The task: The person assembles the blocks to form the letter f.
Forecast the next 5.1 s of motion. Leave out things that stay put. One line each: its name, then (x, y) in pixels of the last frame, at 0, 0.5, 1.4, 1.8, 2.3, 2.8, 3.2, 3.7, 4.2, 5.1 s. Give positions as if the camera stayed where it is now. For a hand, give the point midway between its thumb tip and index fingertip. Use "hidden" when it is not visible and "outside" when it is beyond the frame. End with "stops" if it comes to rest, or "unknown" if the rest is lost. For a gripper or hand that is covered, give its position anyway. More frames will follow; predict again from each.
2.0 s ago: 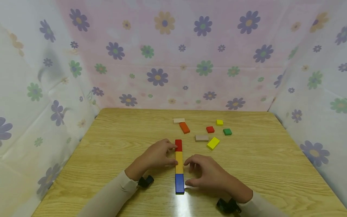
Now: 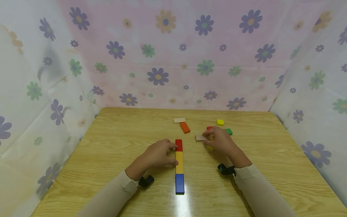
beige wooden block: (201, 137) (201, 138) (201, 137) (202, 137) (201, 137) (196, 139) (194, 140) (190, 141) stops
right hand: (206, 139) (207, 139) (205, 139) (205, 139) (203, 139) (199, 141) (196, 142) (193, 142) stops

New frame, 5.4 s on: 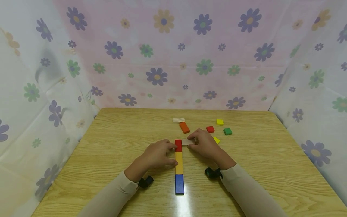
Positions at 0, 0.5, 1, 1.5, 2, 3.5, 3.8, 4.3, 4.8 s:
left hand: (181, 157) (181, 157) (181, 157) (181, 157) (181, 157) (178, 121) (178, 120) (178, 119) (181, 119)

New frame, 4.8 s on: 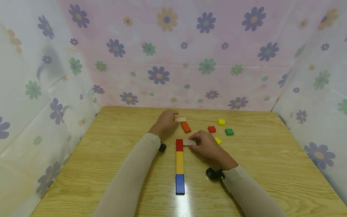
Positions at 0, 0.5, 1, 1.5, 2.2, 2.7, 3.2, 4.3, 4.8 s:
pale striped wooden block: (181, 119) (180, 119) (180, 119) (180, 119) (178, 119) (178, 120) (175, 121) (166, 135) (168, 138)
left hand: (182, 119) (182, 119) (181, 121) (180, 121) (178, 120) (178, 121) (175, 122) (166, 136) (169, 139)

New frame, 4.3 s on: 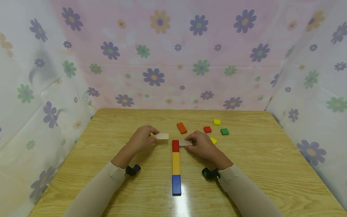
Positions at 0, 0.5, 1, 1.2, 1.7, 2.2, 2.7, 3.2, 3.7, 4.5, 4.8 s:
pale striped wooden block: (162, 136) (164, 139) (164, 141) (165, 142) stops
left hand: (162, 138) (165, 140) (164, 142) (164, 143) (165, 143) (166, 143) stops

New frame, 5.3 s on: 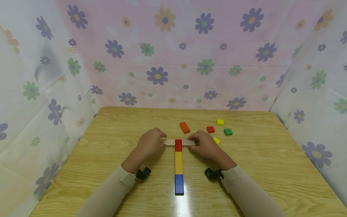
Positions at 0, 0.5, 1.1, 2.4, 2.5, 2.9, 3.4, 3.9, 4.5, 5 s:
right hand: (191, 144) (191, 145) (191, 143) (194, 124) (192, 123) (188, 124) stops

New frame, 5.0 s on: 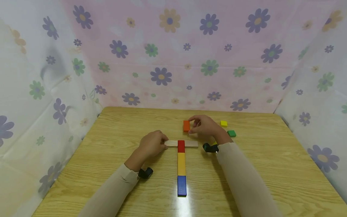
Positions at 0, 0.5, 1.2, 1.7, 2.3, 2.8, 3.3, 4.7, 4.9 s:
orange rectangular block: (187, 126) (187, 127) (184, 129) (182, 131) (182, 132) (181, 133) stops
right hand: (191, 127) (192, 128) (189, 130) (187, 132) (186, 132) stops

